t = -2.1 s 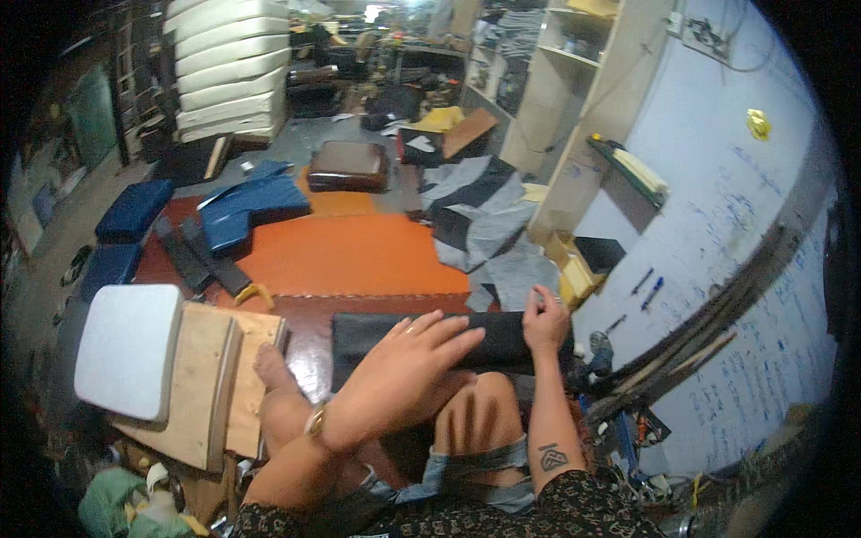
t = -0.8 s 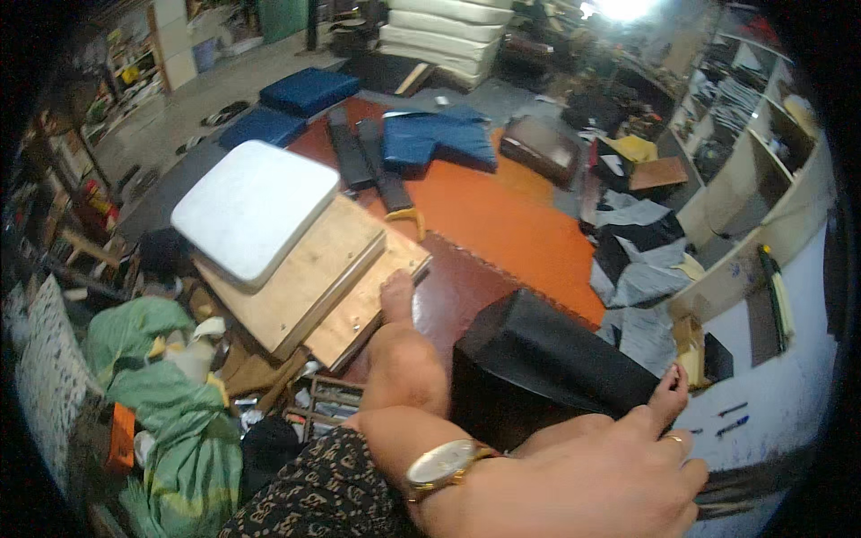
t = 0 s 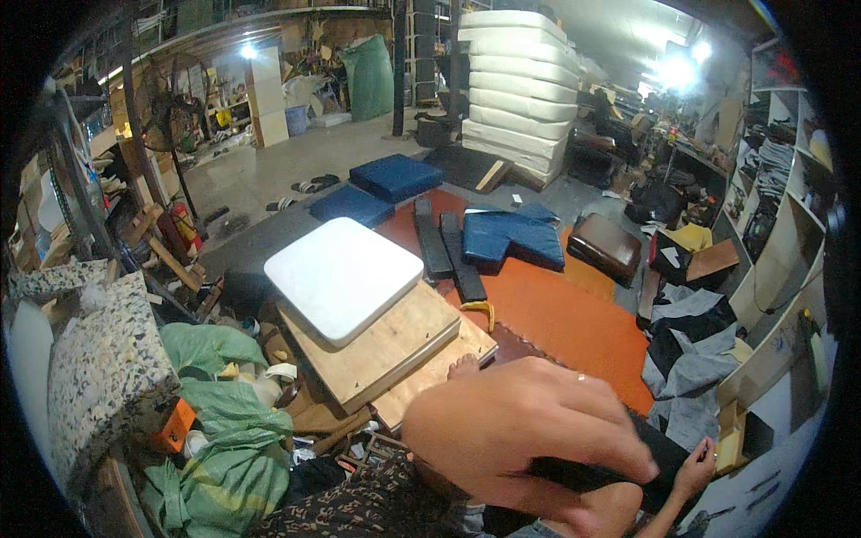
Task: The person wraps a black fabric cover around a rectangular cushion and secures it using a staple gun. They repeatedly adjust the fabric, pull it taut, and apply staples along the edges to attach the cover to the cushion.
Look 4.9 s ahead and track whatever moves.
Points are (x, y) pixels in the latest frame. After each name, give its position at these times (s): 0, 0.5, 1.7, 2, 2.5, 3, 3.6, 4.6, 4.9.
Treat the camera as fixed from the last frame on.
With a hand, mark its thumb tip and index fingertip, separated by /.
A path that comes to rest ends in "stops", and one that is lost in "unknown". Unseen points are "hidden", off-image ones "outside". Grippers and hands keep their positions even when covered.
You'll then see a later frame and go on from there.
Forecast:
black leather-covered cushion: (648, 457) (631, 445) (608, 444) stops
left hand: outside/(650, 490) outside outside outside outside outside (568, 373)/(561, 365) (565, 377)/(567, 376) (565, 376)/(567, 374)

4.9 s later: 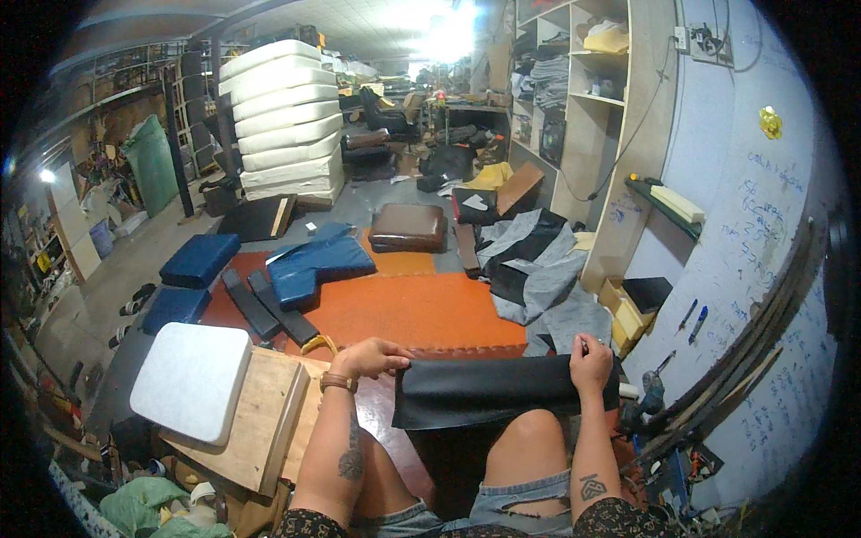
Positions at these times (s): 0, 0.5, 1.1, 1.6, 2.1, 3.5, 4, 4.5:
left hand: (409, 362)/(412, 359) (407, 363)/(410, 361) (407, 356)/(406, 361) (408, 355)/(406, 362) (406, 353)/(404, 359) (396, 360)/(394, 362) stops

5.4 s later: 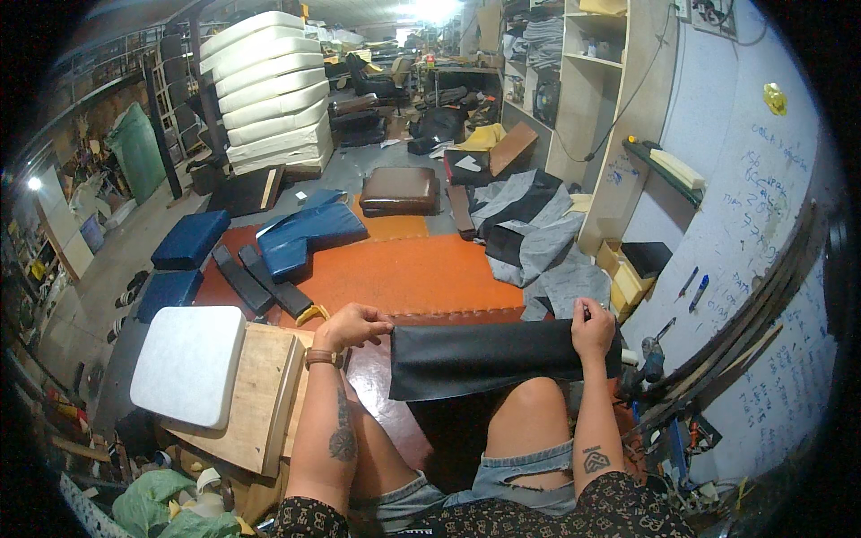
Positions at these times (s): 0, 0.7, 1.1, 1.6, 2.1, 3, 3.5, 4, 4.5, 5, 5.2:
left hand: (390, 328)/(388, 330) (389, 328)/(389, 330) (395, 327)/(391, 329) (405, 326)/(395, 332) (424, 323)/(395, 335) (421, 319)/(405, 330) (420, 319)/(394, 341) (419, 319)/(395, 340) (419, 320)/(395, 340) (420, 319)/(401, 333) (420, 319)/(401, 333)

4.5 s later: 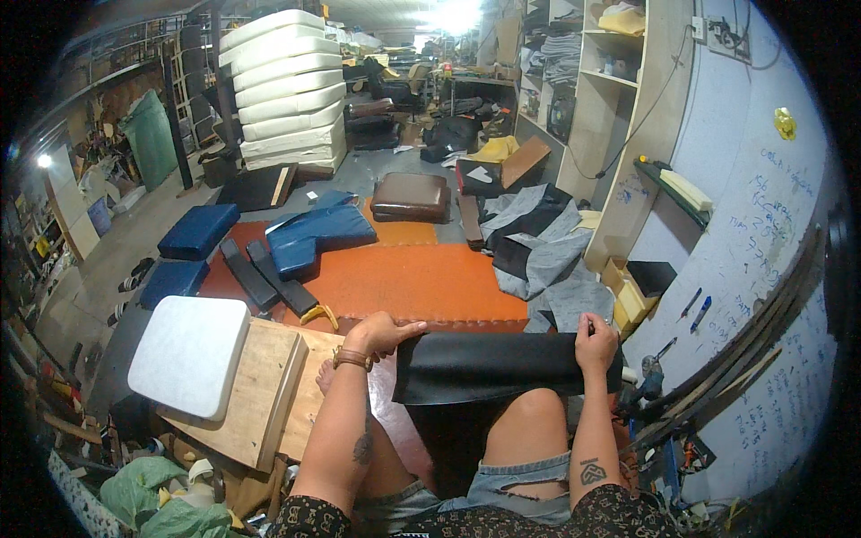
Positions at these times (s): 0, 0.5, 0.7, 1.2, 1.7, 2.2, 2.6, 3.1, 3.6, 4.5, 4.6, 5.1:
left hand: (427, 325)/(401, 344) (427, 325)/(407, 338) (427, 325)/(407, 338) (424, 326)/(408, 330) (426, 325)/(412, 331) (432, 326)/(411, 335) stops
right hand: (583, 317)/(584, 318) (584, 317)/(585, 318) (585, 316)/(586, 318) (584, 317)/(585, 318) (584, 316)/(586, 317) (589, 314)/(590, 314) (591, 312)/(594, 312) (590, 313)/(592, 312) (592, 313)/(594, 312) (592, 311)/(594, 312) (594, 311)/(595, 312) (598, 324)/(620, 319)

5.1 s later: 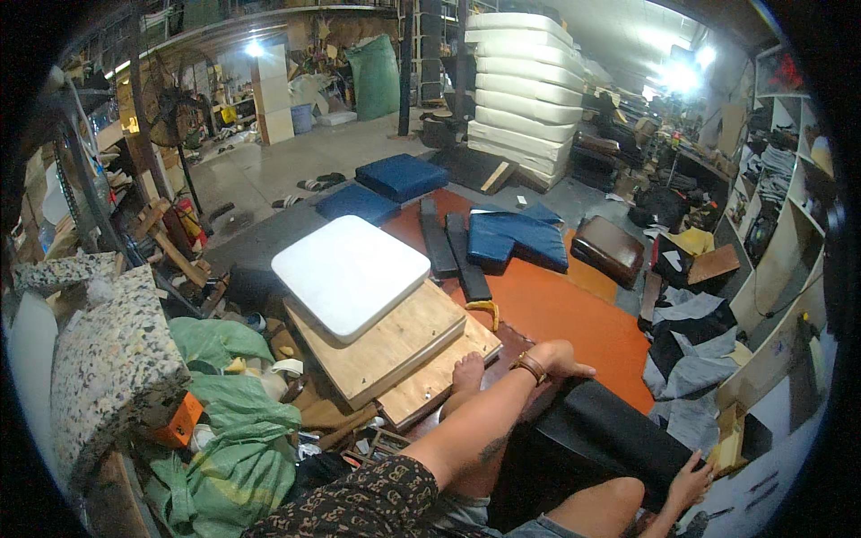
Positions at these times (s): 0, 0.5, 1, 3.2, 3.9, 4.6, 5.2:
black leather-covered cushion: (599, 448) (625, 456) (643, 458) (637, 399) (637, 399) (631, 416) (636, 370)
left hand: (595, 375)/(564, 372) (585, 378)/(568, 362) (591, 470)/(638, 421) (691, 435)/(714, 396) (702, 417)/(717, 397) (674, 396)/(651, 384) (583, 322)/(578, 332)
right hand: (699, 455)/(715, 460) (656, 520)/(688, 504) (681, 502)/(667, 492) (614, 520)/(613, 523) (634, 505)/(639, 507) (682, 432)/(672, 439) (590, 372)/(581, 371)

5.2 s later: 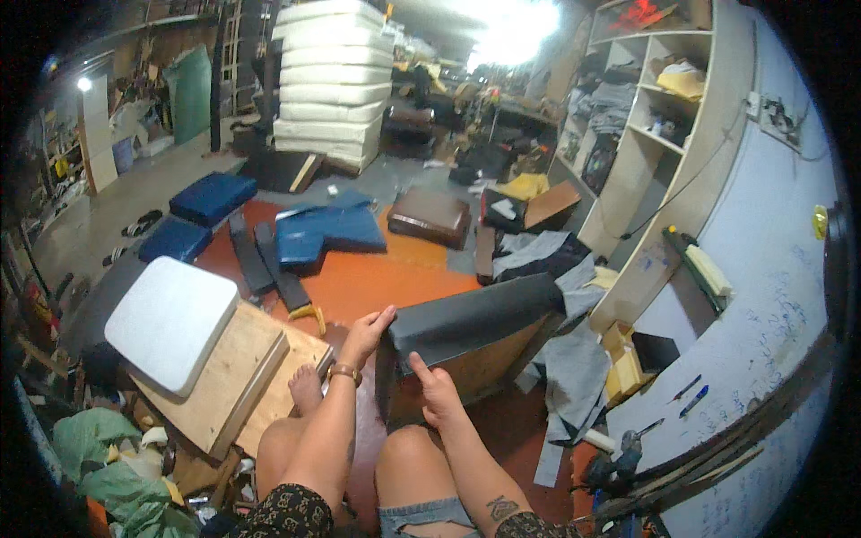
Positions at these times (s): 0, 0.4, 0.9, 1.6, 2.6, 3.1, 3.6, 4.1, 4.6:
black leather-covered cushion: (471, 339) (468, 342) (469, 344) (468, 343) (463, 329) (449, 326) (456, 333) stops
yellow and black staple gun: hidden hidden hidden hidden hidden (503, 519) (503, 479) (425, 369) (439, 375)
left hand: (392, 308)/(394, 318) (389, 294)/(416, 317) (408, 312)/(418, 321) (388, 297)/(414, 316) (393, 341)/(389, 302) (382, 325)/(377, 287) (392, 341)/(392, 298) (392, 353)/(397, 310) (398, 358)/(399, 314)
right hand: (416, 358)/(410, 358) (416, 360)/(413, 360) (415, 363)/(413, 367) (416, 366)/(414, 362) (415, 365)/(413, 358) outside/(507, 526) (488, 486)/(491, 485) (410, 382)/(414, 378) (428, 391)/(437, 377)

